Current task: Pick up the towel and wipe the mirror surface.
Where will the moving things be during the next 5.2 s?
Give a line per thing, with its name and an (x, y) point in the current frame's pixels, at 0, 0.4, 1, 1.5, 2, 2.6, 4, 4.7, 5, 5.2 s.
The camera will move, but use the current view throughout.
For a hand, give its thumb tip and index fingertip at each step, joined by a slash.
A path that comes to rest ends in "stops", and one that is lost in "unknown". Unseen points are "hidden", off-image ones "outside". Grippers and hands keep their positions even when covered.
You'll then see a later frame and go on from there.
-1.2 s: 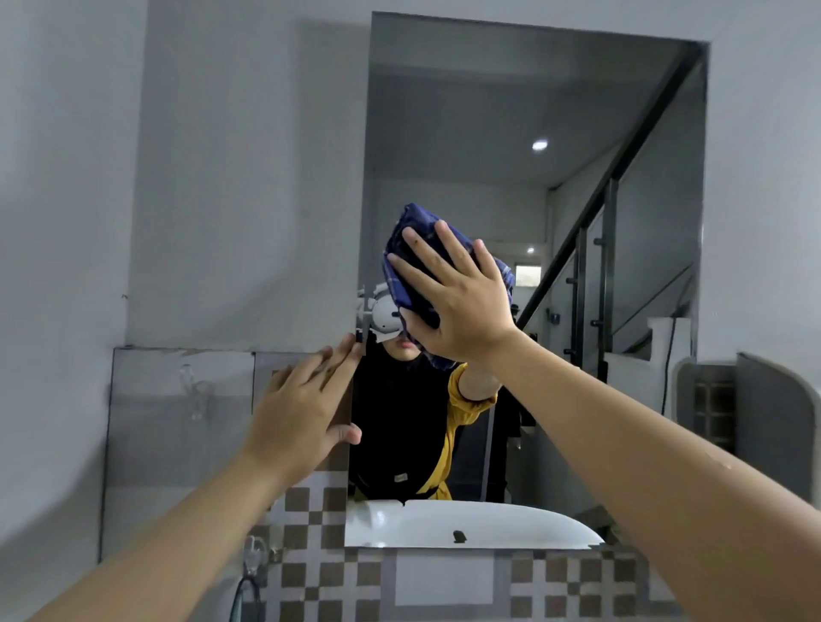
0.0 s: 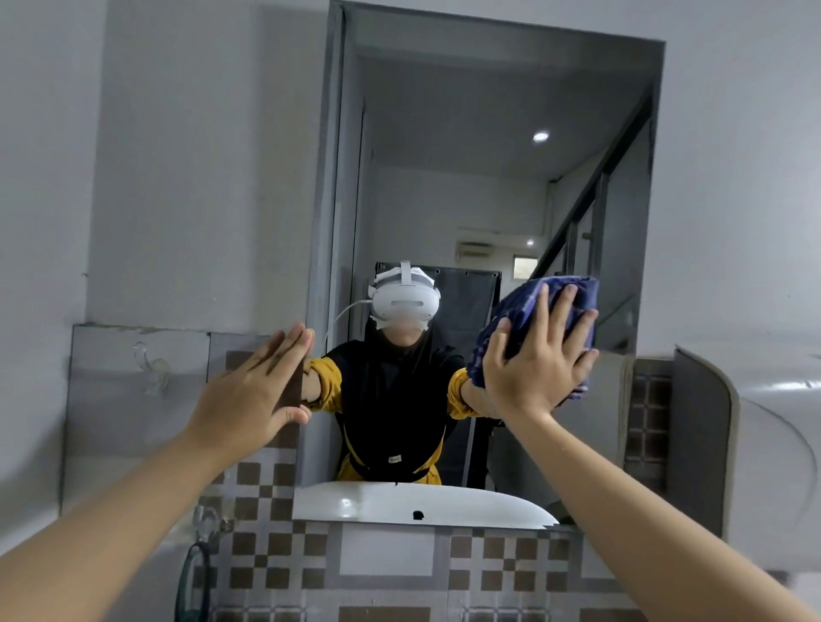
blue plaid towel: (536, 331) (405, 305) (359, 324) (532, 359) (590, 387) (452, 392) (559, 426) (552, 489) (464, 484) (412, 480)
left hand: (306, 428)/(309, 334) (305, 460)/(297, 379) (300, 472)/(297, 392) (302, 474)/(300, 392) (299, 476)/(300, 393) (306, 486)/(299, 401) (304, 515)/(296, 438) (296, 521)/(297, 440) (294, 520)/(296, 439) (274, 520)/(282, 438)
right hand: (505, 322)/(543, 290) (360, 316)/(383, 273) (323, 354)/(315, 305) (499, 375)/(503, 329) (567, 387)/(604, 354) (411, 389)/(446, 357) (532, 450)/(529, 404) (533, 480)/(573, 467) (440, 478)/(485, 463) (383, 477)/(431, 459)

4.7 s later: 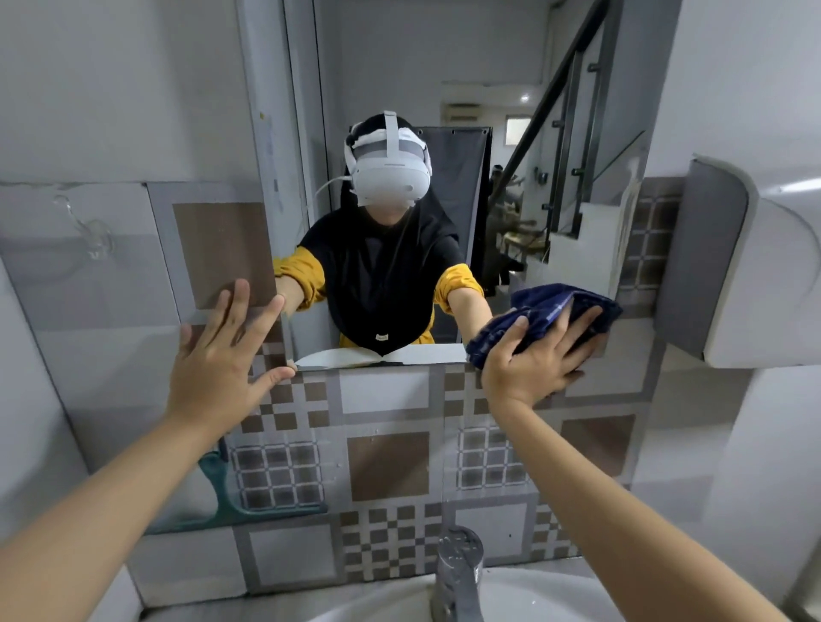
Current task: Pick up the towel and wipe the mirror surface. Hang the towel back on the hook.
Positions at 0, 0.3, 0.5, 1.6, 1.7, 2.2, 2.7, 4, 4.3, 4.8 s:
blue plaid towel: (543, 323) (455, 326) (402, 327) (237, 403) (228, 408) (162, 458) (67, 469) (87, 271) (96, 249) (79, 284)
left hand: (292, 373)/(278, 298) (289, 372)/(276, 296) (270, 373)/(260, 297) (204, 359)/(203, 300) (170, 330)/(181, 306) (134, 363)/(153, 359) (25, 380)/(27, 351) (29, 200)/(33, 180) (31, 171)/(41, 152) (51, 213)/(65, 208)
right hand: (524, 315)/(565, 301) (431, 322)/(475, 306) (372, 326)/(420, 306) (238, 394)/(233, 355) (233, 393)/(228, 352) (153, 471)/(152, 396) (67, 388)/(65, 373) (96, 209)/(77, 174) (82, 176)/(74, 152) (97, 222)/(91, 208)

